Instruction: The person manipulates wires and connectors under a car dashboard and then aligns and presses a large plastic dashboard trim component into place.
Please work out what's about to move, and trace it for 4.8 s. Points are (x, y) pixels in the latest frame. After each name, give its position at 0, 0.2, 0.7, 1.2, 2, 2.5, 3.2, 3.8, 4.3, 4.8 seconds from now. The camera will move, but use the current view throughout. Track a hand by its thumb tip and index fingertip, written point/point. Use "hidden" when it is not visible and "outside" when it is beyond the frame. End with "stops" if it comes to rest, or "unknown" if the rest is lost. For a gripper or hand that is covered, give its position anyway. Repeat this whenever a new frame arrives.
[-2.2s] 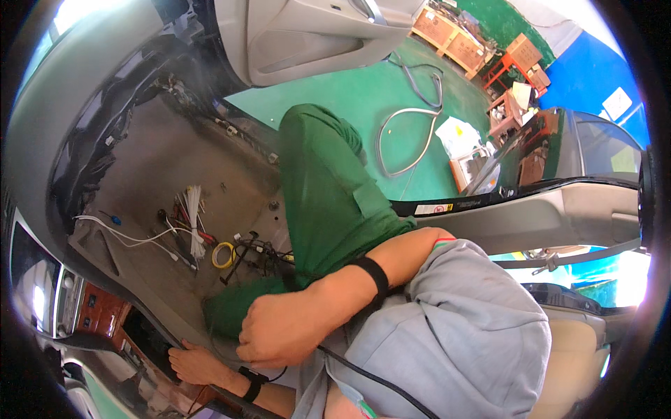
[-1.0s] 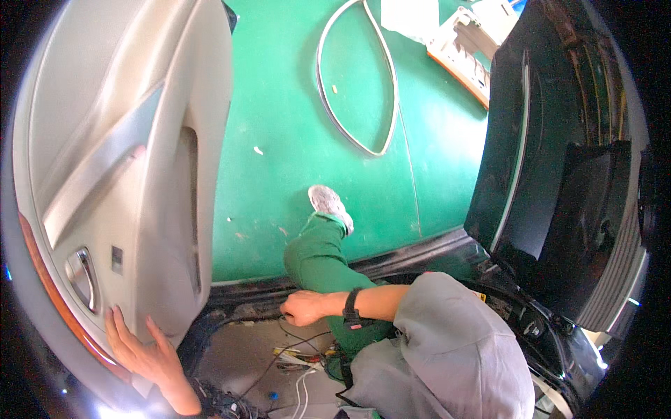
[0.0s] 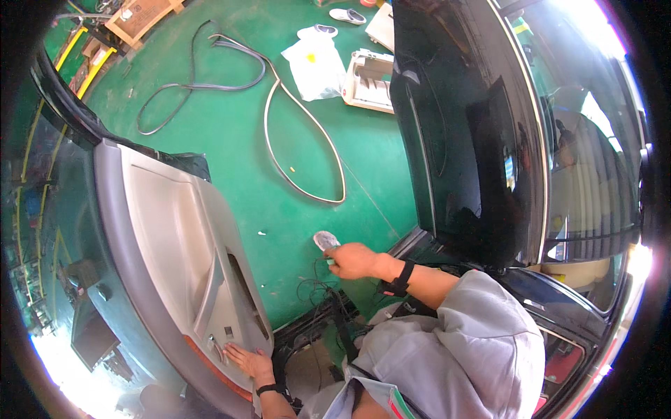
beige glove box housing with wood-grain trim: (369, 82) (369, 82) (369, 82) (369, 82) (382, 77) (383, 91) (305, 49) (236, 38) (261, 139) (340, 309)
left hand: (256, 351)/(227, 345) (244, 343)/(228, 339) (231, 237)/(219, 230) (223, 196)/(225, 203) (278, 254)/(283, 261) (289, 233)/(292, 243) (246, 197)/(250, 205) (292, 187)/(293, 204) (302, 217)/(303, 230) (370, 327)/(353, 307)
right hand: (333, 269)/(327, 259) (344, 262)/(337, 253) (367, 203)/(362, 189) (373, 83)/(374, 86) (360, 68)/(357, 63) (365, 80)/(365, 82) (338, 32)/(334, 32) outside (258, 54)/(247, 65) (328, 266)/(329, 296)

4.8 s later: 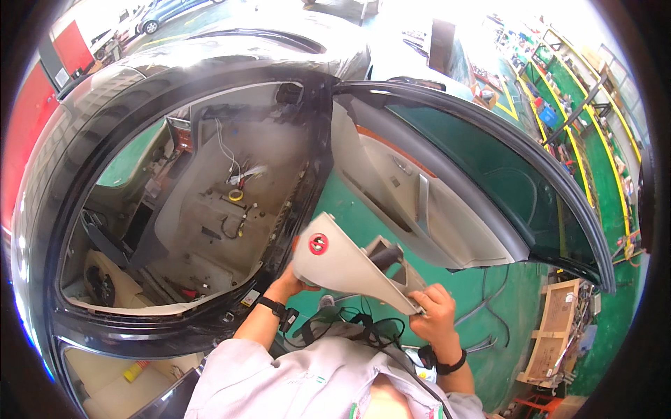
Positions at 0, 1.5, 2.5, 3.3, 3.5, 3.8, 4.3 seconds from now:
beige glove box housing with wood-grain trim: (354, 264) (278, 190) (225, 200) (236, 197) (235, 190) (245, 207) (230, 223)
left hand: (307, 251)/(321, 255) (200, 260)/(207, 251) (218, 233)/(197, 232) (184, 246)/(202, 230) (185, 251)/(198, 233) (196, 258)/(205, 242) (197, 276)/(200, 260)
right hand: (418, 307)/(414, 297) (353, 209)/(337, 200) (274, 213)/(292, 222) (349, 178)/(354, 192) (366, 171)/(368, 186) (364, 176)/(365, 195) (340, 205)/(337, 201)

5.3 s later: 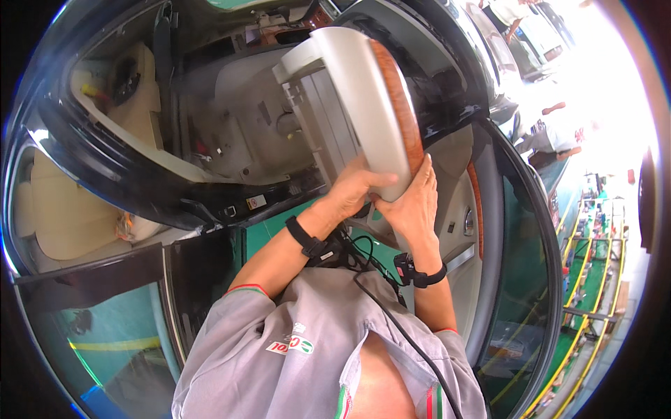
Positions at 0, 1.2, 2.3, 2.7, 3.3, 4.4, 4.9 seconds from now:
beige glove box housing with wood-grain trim: (354, 113) (398, 158) (379, 130) (392, 118) (398, 118) (376, 98) (352, 101)
left hand: (397, 177)/(398, 155) (230, 165)/(226, 154) (206, 175)/(197, 165) (205, 171)/(200, 169) (204, 172)/(198, 167) (294, 37)/(291, 37) (307, 37)/(308, 38)
right hand: (380, 196)/(430, 156) (420, 215)/(463, 190) (403, 171)/(431, 138) (417, 158)/(441, 127) (422, 158)/(447, 130) (369, 124)/(393, 107) (346, 120)/(360, 107)

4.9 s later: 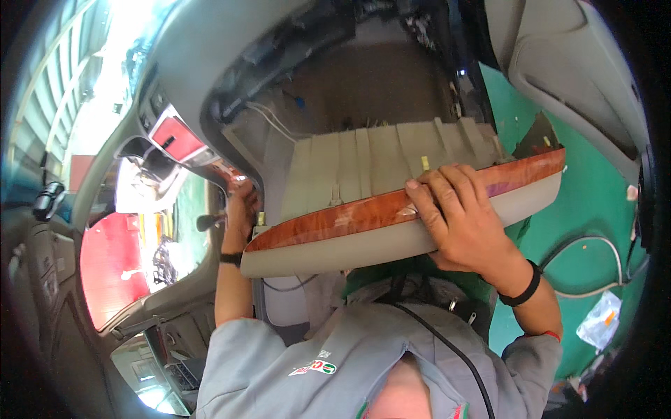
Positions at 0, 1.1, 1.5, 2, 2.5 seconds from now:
beige glove box housing with wood-grain trim: (393, 194) (406, 184) (401, 145) (402, 118) (393, 125)
pair of white USB cables: (273, 119) (268, 136) (229, 178) (229, 203) (233, 180)
left hand: (247, 189)/(250, 184) (312, 127)/(315, 122) (282, 174)/(287, 170) (222, 186)/(224, 170) (207, 160)/(202, 149)
right hand: (433, 225)/(418, 184) (482, 185)/(493, 105) (477, 169)/(489, 77) (485, 131)/(458, 46) (482, 141)/(456, 60)

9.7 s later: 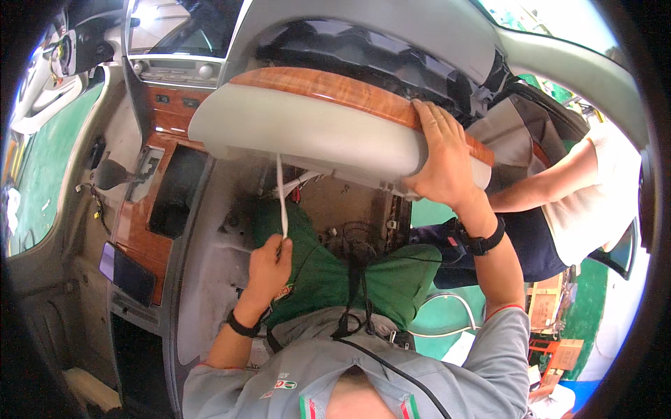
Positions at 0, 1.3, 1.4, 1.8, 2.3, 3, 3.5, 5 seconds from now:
beige glove box housing with wood-grain trim: (335, 131) (358, 112) (353, 110) (366, 133) (367, 131) (348, 110) (380, 97) (380, 111)
pair of white USB cables: (282, 204) (281, 159) (277, 157) (280, 185) (289, 182) (294, 148) (279, 149) (304, 127)
left hand: (291, 242)/(285, 247) (296, 207)/(289, 191) (295, 209)/(288, 192) (309, 220)/(306, 204) (306, 218)/(304, 203) (300, 184)/(293, 178) (271, 161)/(265, 160) (311, 153)/(300, 148)
right hand: (413, 167)/(422, 101) (423, 109)/(423, 53) (424, 116)/(426, 59) (436, 173)/(449, 118) (442, 164)/(458, 107) (426, 135)/(430, 77) (430, 114)/(429, 65) (444, 103)/(439, 53)

